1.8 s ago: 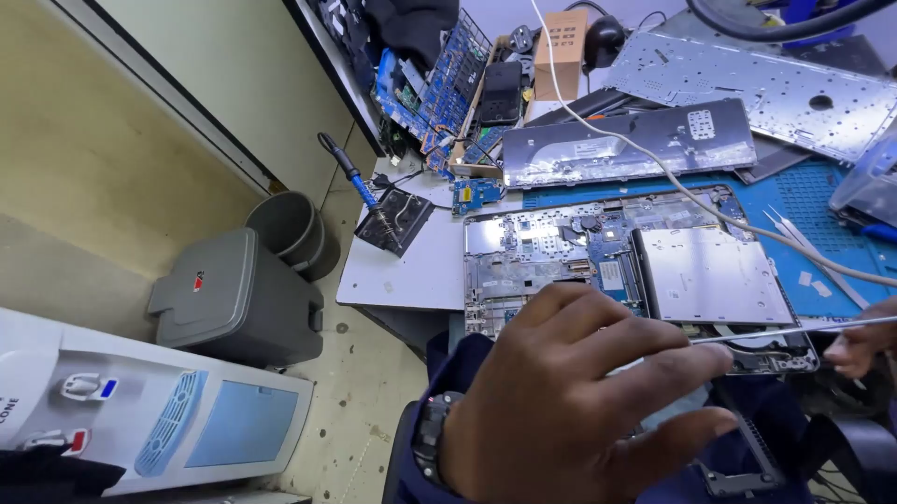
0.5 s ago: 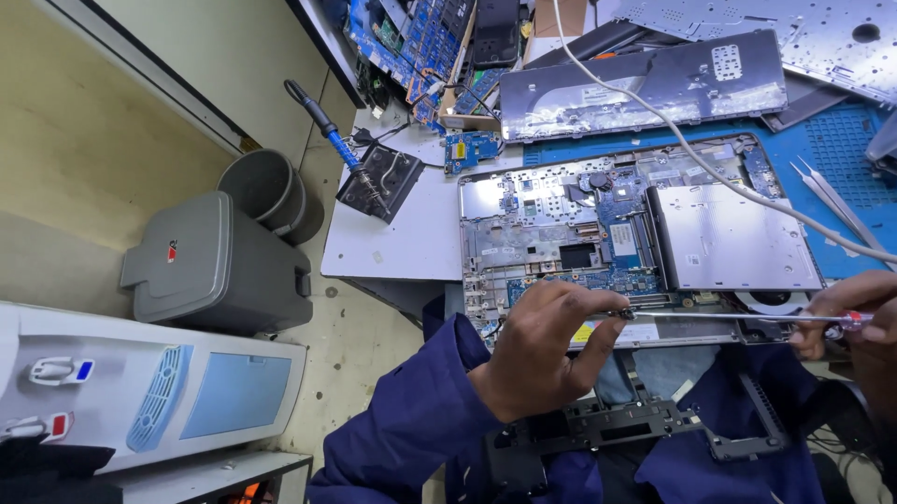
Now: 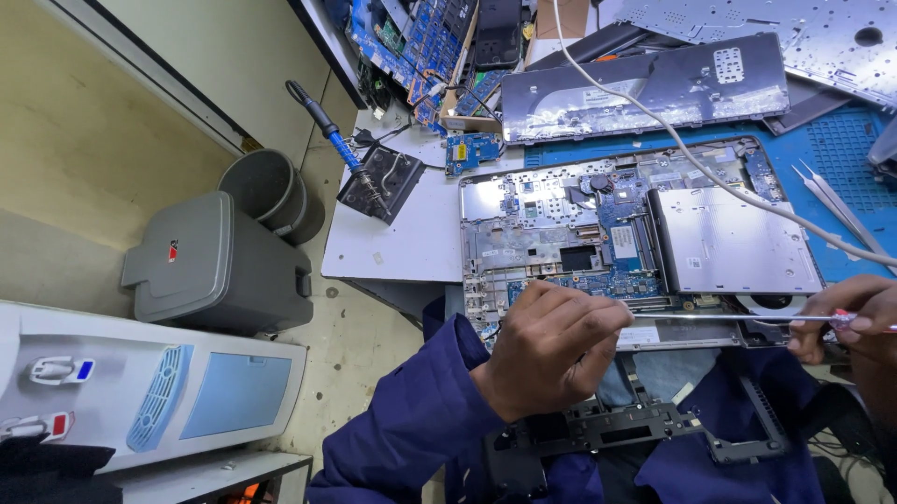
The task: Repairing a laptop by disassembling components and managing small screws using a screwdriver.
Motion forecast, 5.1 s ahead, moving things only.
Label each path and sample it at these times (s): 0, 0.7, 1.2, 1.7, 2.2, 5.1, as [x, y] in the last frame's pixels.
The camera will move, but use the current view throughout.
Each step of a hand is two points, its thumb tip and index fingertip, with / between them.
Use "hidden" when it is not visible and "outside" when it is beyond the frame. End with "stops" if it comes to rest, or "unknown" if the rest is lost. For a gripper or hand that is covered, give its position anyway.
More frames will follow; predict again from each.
long screwdriver with red handle: [764, 318] [761, 318] [756, 321] [759, 315] [760, 315] [735, 283]
left hand: [616, 328]/[626, 324] [622, 317]/[617, 318] [635, 328]/[615, 318] [609, 317]/[616, 316] [614, 313]/[617, 315] [570, 270]/[569, 253]
right hand: [843, 323]/[840, 324] [833, 324]/[827, 337] [824, 320]/[818, 334] [828, 315]/[825, 332] [820, 325]/[805, 338] unknown

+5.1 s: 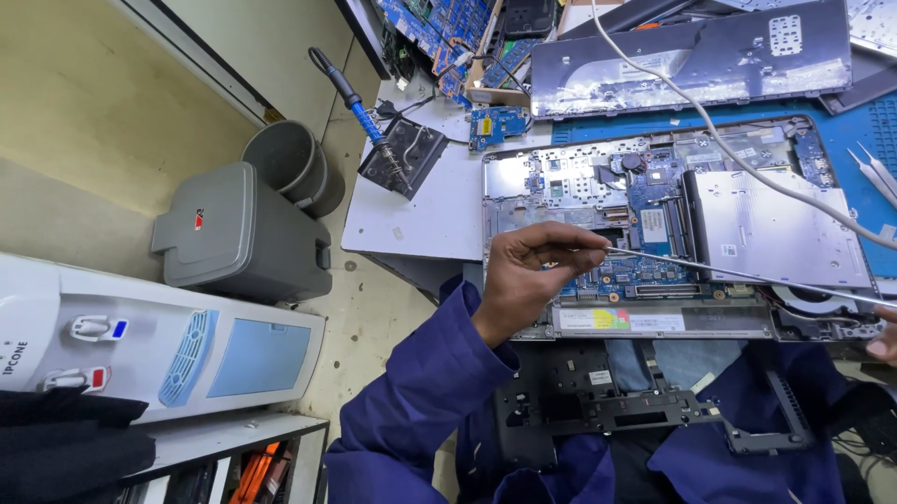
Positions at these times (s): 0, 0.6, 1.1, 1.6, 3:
long screwdriver with red handle: [785, 283] [775, 296] [724, 304] [582, 106] [563, 109]
left hand: [600, 260]/[600, 242] [589, 257]/[592, 243] [571, 236]/[557, 172] [542, 197]/[568, 160] [552, 198]/[556, 192]

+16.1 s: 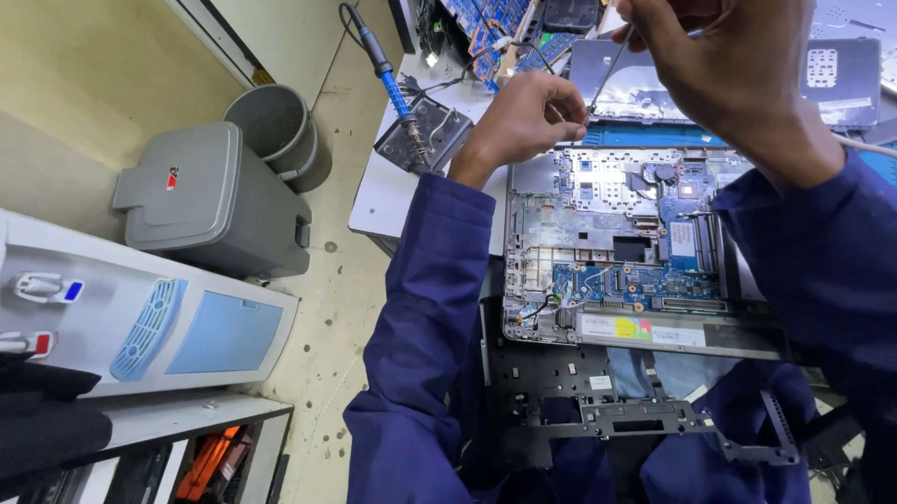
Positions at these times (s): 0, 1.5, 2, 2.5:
long screwdriver with red handle: [621, 49] [598, 54] hidden hidden
left hand: [589, 134]/[586, 127] [581, 141]/[571, 142] [579, 139]/[579, 129] [587, 143]/[592, 128]
right hand: outside/[638, 7] [586, 30]/[626, 6] unknown

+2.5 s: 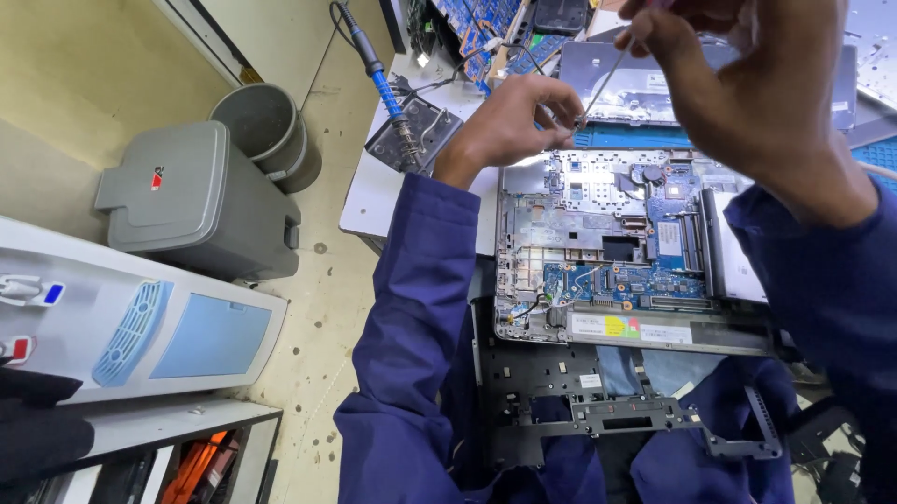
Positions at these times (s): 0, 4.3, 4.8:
left hand: [575, 143]/[580, 128] [703, 83]/[706, 62] [692, 63]/[694, 45]

